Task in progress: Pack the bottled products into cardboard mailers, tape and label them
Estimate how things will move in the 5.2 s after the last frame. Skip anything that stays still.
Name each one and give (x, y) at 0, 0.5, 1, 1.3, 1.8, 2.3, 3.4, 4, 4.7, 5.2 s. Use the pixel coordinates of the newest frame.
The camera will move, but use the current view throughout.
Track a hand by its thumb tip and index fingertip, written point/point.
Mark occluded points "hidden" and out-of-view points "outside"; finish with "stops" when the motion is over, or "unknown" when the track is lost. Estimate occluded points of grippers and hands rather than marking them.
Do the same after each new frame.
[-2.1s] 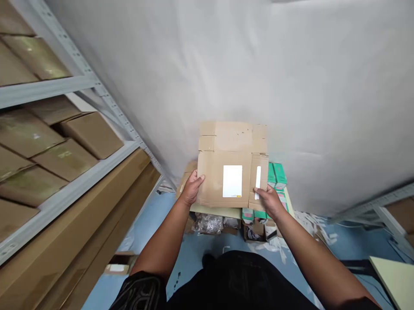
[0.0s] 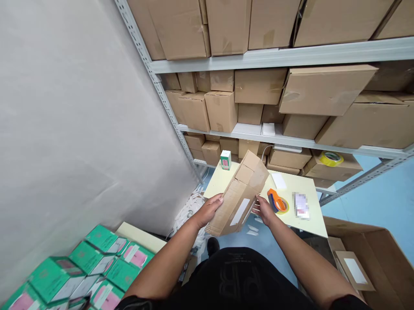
brown cardboard mailer box: (238, 195) (230, 182) (238, 186) (241, 183) (240, 182) (241, 186) (239, 173) (239, 177) (238, 183) (239, 183)
left hand: (224, 199)/(230, 199) (224, 181)/(223, 185) (230, 178)/(229, 182) (228, 172)/(228, 175) (228, 168)/(226, 165) (225, 184)/(223, 185) (222, 166)/(226, 171) (222, 163)/(225, 166) (228, 173)/(229, 174) (232, 177)/(234, 175)

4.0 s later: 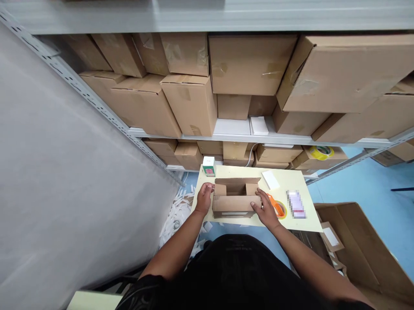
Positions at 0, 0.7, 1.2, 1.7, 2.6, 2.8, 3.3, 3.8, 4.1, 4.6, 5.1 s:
brown cardboard mailer box: (235, 198) (233, 202) (234, 201) (242, 200) (241, 199) (241, 198) (237, 203) (240, 206) stops
orange and blue tape dispenser: (277, 207) (277, 207) (277, 207) (272, 204) (271, 203) (282, 201) (250, 191) (240, 191) (237, 191) (242, 194) (242, 194)
left hand: (210, 185)/(214, 185) (219, 192)/(221, 192) (225, 195)/(227, 192) (231, 193)/(234, 189) (237, 196)/(242, 195) (237, 195)/(242, 194) (232, 183)/(238, 187) (227, 189)/(228, 192) (219, 191)/(220, 193) (222, 196)/(224, 197) (234, 212)/(231, 184)
right hand: (253, 203)/(254, 193) (249, 202)/(253, 194) (249, 202)/(252, 193) (269, 205)/(271, 201) (273, 211)/(274, 211) (286, 205)/(283, 207) (252, 184)/(259, 195) (240, 185)/(248, 194) (233, 186)/(244, 191) (238, 188)/(249, 193) (237, 187)/(248, 191)

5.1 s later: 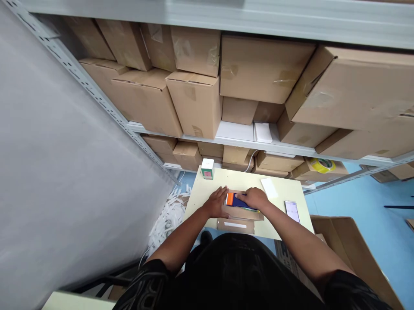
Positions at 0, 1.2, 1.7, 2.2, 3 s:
brown cardboard mailer box: (238, 212) (242, 209) (245, 207) stops
orange and blue tape dispenser: (239, 201) (257, 204) (296, 209) (287, 209) (276, 209)
left hand: (229, 219)/(228, 189) (232, 217)/(232, 192) (232, 216)/(233, 191) (232, 217)/(233, 191) (229, 202)/(227, 197)
right hand: (235, 194)/(246, 199) (252, 196)/(264, 201) (290, 200)/(303, 210) unknown

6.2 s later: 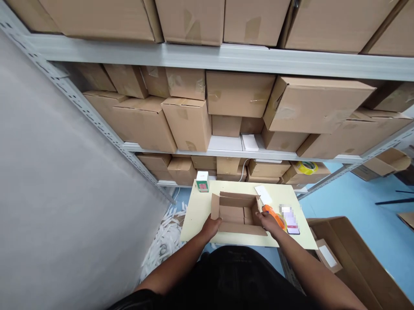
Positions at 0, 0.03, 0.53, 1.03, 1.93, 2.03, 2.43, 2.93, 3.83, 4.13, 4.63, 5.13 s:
brown cardboard mailer box: (236, 214) (236, 213) (243, 225) (217, 294) outside outside outside outside outside outside outside outside
left hand: (223, 218)/(220, 213) (223, 218)/(220, 213) (232, 241)/(227, 238) outside unknown
right hand: (256, 212)/(259, 219) (256, 211)/(259, 220) (260, 212)/(264, 220) (229, 256)/(239, 261) outside outside outside outside outside outside outside (165, 304)/outside

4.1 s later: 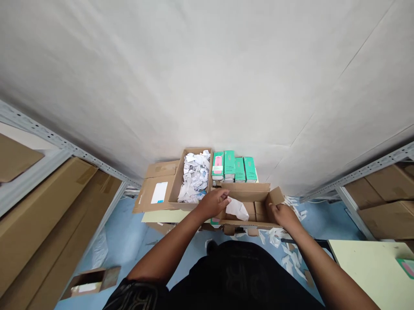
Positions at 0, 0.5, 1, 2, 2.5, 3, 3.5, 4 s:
brown cardboard mailer box: (247, 206) (272, 202) (315, 224) outside outside stops
green and white product carton: (407, 267) (407, 267) (407, 267) (407, 267) (407, 267) outside outside outside
white padding sheet: (237, 208) (262, 208) (294, 219) (412, 308) (404, 299) (404, 299) (404, 299) hidden
left hand: (230, 200)/(231, 195) (242, 192)/(236, 178) (286, 204)/(289, 201) outside outside outside outside outside
right hand: (270, 203)/(273, 215) (297, 207)/(297, 220) (343, 249)/(334, 262) outside outside outside outside outside

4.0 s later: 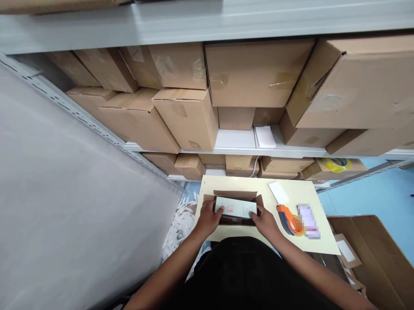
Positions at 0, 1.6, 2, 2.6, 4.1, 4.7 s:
brown cardboard mailer box: (235, 208) (239, 211) (227, 221) outside outside outside
green and white product carton: (235, 208) (239, 216) (230, 223) outside outside outside
left hand: (223, 208)/(219, 206) (224, 226)/(222, 224) (213, 257)/(214, 253) outside outside unknown

